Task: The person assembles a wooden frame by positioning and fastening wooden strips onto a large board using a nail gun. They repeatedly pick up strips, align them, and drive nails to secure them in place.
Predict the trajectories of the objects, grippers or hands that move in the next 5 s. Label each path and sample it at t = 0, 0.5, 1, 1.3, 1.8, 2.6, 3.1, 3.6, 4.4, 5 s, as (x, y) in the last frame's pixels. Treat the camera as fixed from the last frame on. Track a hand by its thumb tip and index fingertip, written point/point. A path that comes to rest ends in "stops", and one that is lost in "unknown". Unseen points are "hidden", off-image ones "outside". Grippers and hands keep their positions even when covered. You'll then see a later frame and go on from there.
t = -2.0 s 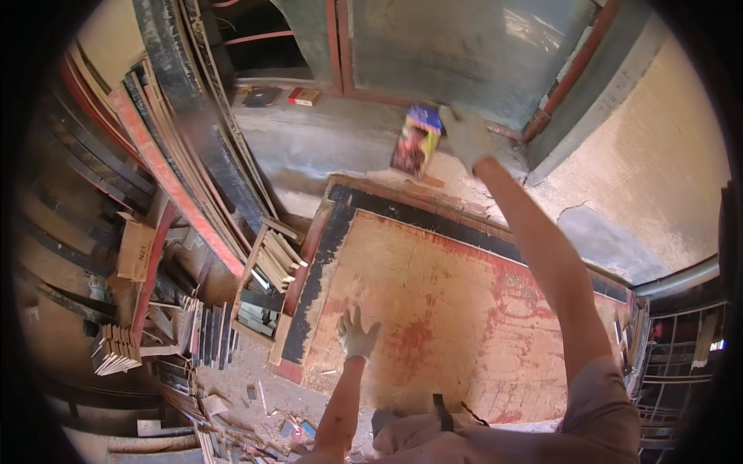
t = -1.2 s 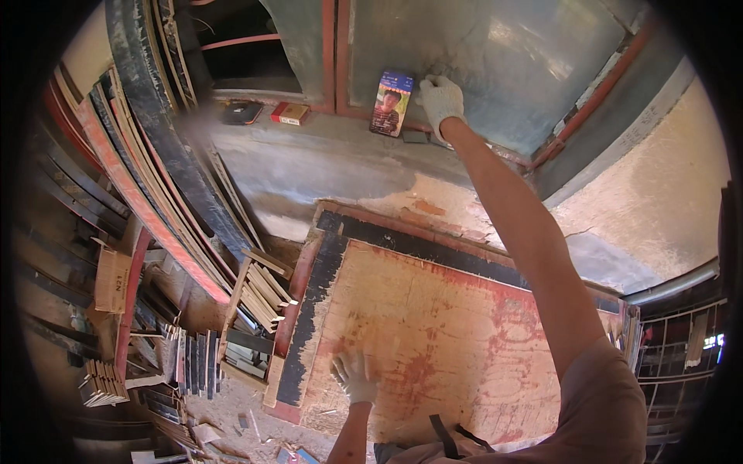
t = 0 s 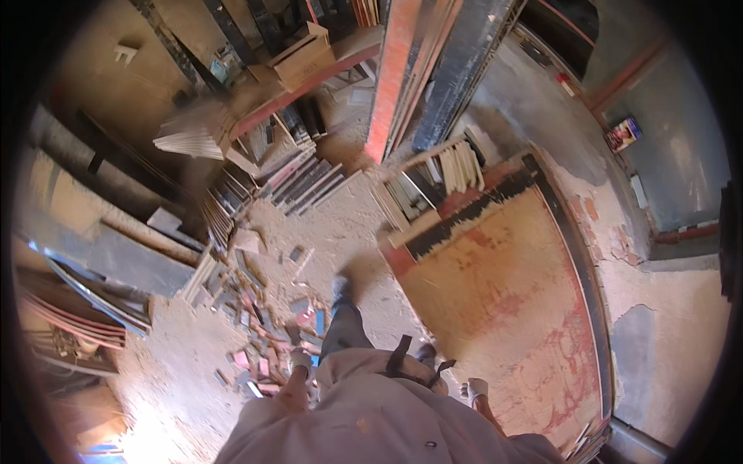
long red board: (392, 75) (392, 75) (400, 26) (378, 43) (412, 88) (443, 368) (469, 387) (513, 380) (441, 379) (485, 385)
left hand: (307, 356)/(305, 352) (311, 91)/(305, 85) outside outside (367, 75)/(381, 41) (352, 225)/(353, 209) (436, 303)/(438, 307) (495, 360)/(495, 359) (443, 359)/(420, 355) (421, 379)/(417, 372)
right hand: (466, 379)/(463, 381) (391, 315)/(386, 317) (389, 220)/(381, 227) (357, 227)/(355, 233) (312, 131)/(334, 142) (430, 393)/(424, 389) (497, 434)/(493, 431) (544, 419)/(541, 419) (487, 432)/(476, 427) (475, 426)/(462, 432)

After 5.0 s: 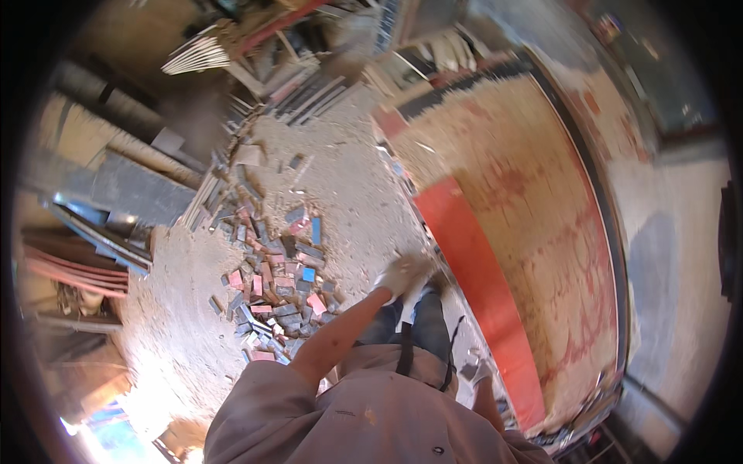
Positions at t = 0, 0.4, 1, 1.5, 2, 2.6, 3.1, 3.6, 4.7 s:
long black wooden strip: hidden hidden (178, 29) (164, 39) (190, 2) (380, 169) (390, 384) (520, 422) (556, 361)
long black wooden strip: hidden hidden (172, 39) (156, 49) (168, 43) outside (498, 203) stops
left hand: (416, 267)/(413, 261) (262, 269)/(263, 271) (216, 168)/(223, 171) (197, 45)/(188, 67) (194, 49)/(184, 68) (312, 60)/(311, 33) (458, 228)/(453, 202) (482, 281)/(481, 247) (515, 380)/(533, 357)
right hand: (482, 352)/(467, 359) (423, 248)/(429, 250) (244, 26)/(245, 22) (198, 41)/(212, 28) (220, 39)/(240, 14) (292, 205)/(316, 239) (321, 354)/(316, 368) (469, 422)/(463, 425) (561, 425)/(561, 428)

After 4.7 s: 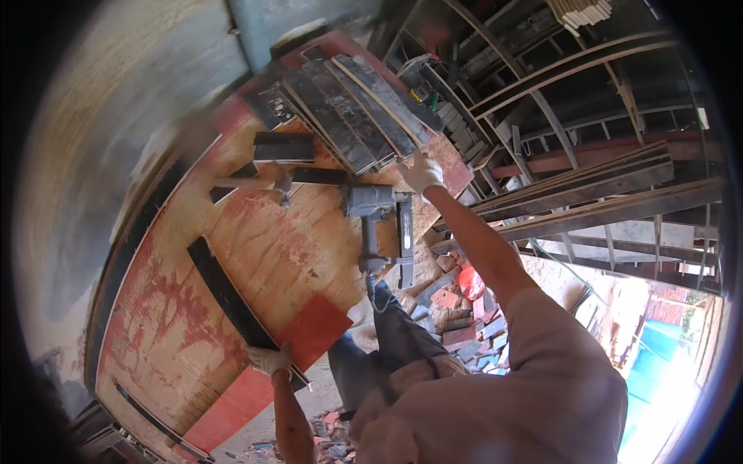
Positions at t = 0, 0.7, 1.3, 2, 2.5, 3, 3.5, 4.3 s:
long black wooden strip: (236, 311) (237, 306) (233, 321) (241, 312) (246, 304) (247, 318) (284, 430) (391, 374)
pair of short black wooden strips: (381, 102) (386, 100) (296, 236) (228, 350) stops
pneumatic nail gun: (377, 220) (377, 220) (377, 220) (377, 220) (377, 220) (385, 207) (350, 202) (318, 281)
claw hammer: (258, 183) (258, 183) (258, 183) (258, 183) (267, 149) (269, 161) stops
wide black wood offcut: (284, 147) (284, 147) (284, 147) (284, 147) (305, 139) (297, 144) (297, 144) hidden
narrow black wood offcut: (233, 182) (233, 182) (233, 182) (233, 182) (238, 150) stops
left hand: (286, 346)/(242, 349) (288, 346)/(243, 347) (288, 325)/(257, 328) (298, 340)/(254, 349) (301, 336)/(258, 344) (308, 366)/(284, 358) (330, 433)/(329, 427) (387, 369)/(387, 363)
right hand: (398, 167)/(415, 149) (396, 156)/(410, 123) (326, 325)/(316, 289) (287, 240)/(274, 229) (264, 177)/(252, 163) (363, 213)/(379, 213) (357, 217)/(375, 218) (328, 285)/(334, 283)

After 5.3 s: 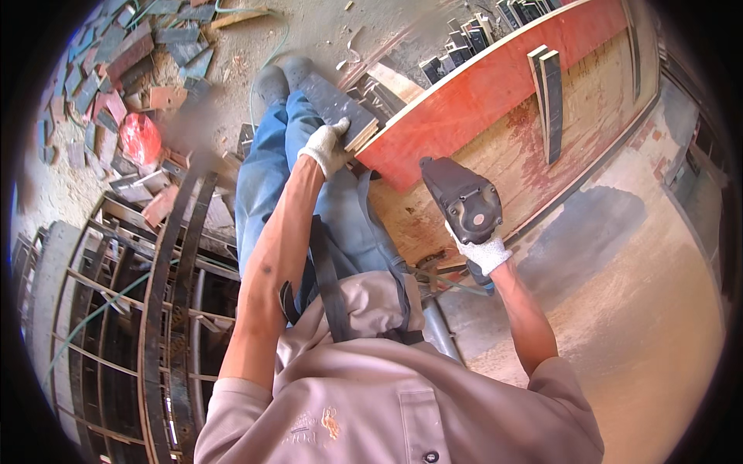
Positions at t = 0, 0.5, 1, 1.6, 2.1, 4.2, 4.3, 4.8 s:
long black wooden strip: (337, 107) (349, 104) (351, 116) (354, 111) (352, 112) (356, 109) stops
pneumatic nail gun: (461, 203) (465, 205) (452, 206) (448, 201) (447, 196) (448, 189) (448, 188) (441, 194)
left hand: (347, 121)/(355, 120) (352, 112)/(357, 110) (355, 123)/(367, 124) (362, 123)/(370, 121) stops
right hand: (451, 236)/(453, 215) (458, 241)/(449, 223) (453, 240)/(452, 214) (450, 224)/(450, 203) (449, 219)/(449, 202) (452, 215)/(444, 197) (452, 215)/(445, 197) (445, 214)/(439, 199)

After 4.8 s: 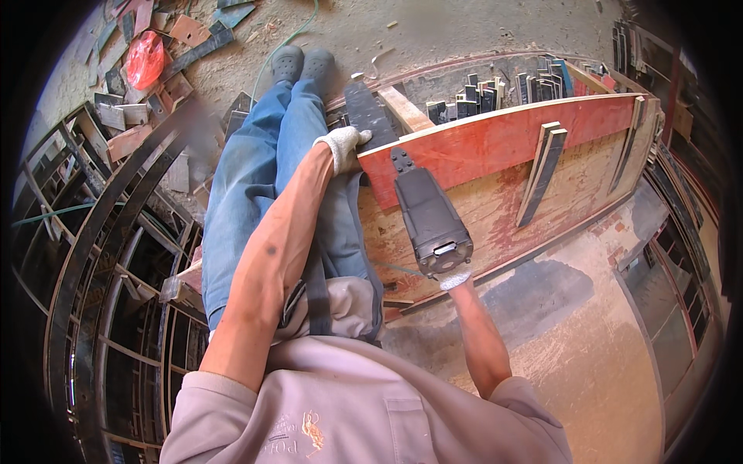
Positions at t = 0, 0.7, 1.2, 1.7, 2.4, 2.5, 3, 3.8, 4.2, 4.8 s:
pneumatic nail gun: (431, 220) (425, 225) (424, 223) (413, 227) (423, 241) (413, 247) (380, 240) (376, 232) (357, 225) (331, 228)
left hand: (371, 132)/(378, 136) (370, 132)/(376, 136) (368, 134)/(376, 136) (366, 134)/(374, 137) (356, 138)/(357, 136) (354, 143)/(353, 132) (362, 152)/(356, 140) (321, 139)/(322, 136) (269, 102)/(272, 95) (237, 69)/(239, 62)
right hand: (421, 244)/(417, 228) (414, 251)/(413, 232) (413, 248)/(408, 228) (394, 262)/(403, 230) (381, 267)/(385, 247) (368, 267)/(371, 253) (321, 238)/(327, 231) (323, 214)/(313, 214) (301, 217)/(309, 201) (282, 216)/(280, 211)

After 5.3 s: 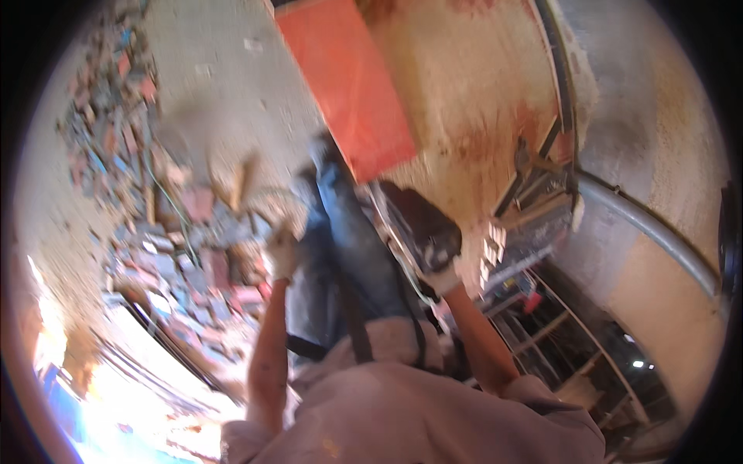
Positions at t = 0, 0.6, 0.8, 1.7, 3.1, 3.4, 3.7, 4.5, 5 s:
pneumatic nail gun: (416, 226) (457, 216) (458, 205) (445, 182) stops
claw hammer: (536, 162) (536, 162) (536, 162) hidden (369, 188) (341, 178) (323, 191) (301, 124) (315, 132)
left hand: (288, 233)/(289, 229) (328, 164)/(327, 163) (332, 107)/(329, 96) (397, 63)/(419, 39) (384, 83)/(417, 73) (385, 82)/(417, 72) (386, 78)/(416, 69) (395, 73)/(422, 61) (382, 74)/(414, 66)
right hand: (415, 255)/(419, 236) (424, 232)/(442, 222) (428, 208)/(456, 205) (504, 204)/(516, 208) (342, 168)/(356, 177) (323, 157)/(334, 162) (319, 180)/(321, 176) (316, 150)/(319, 127) (320, 153)/(315, 133)

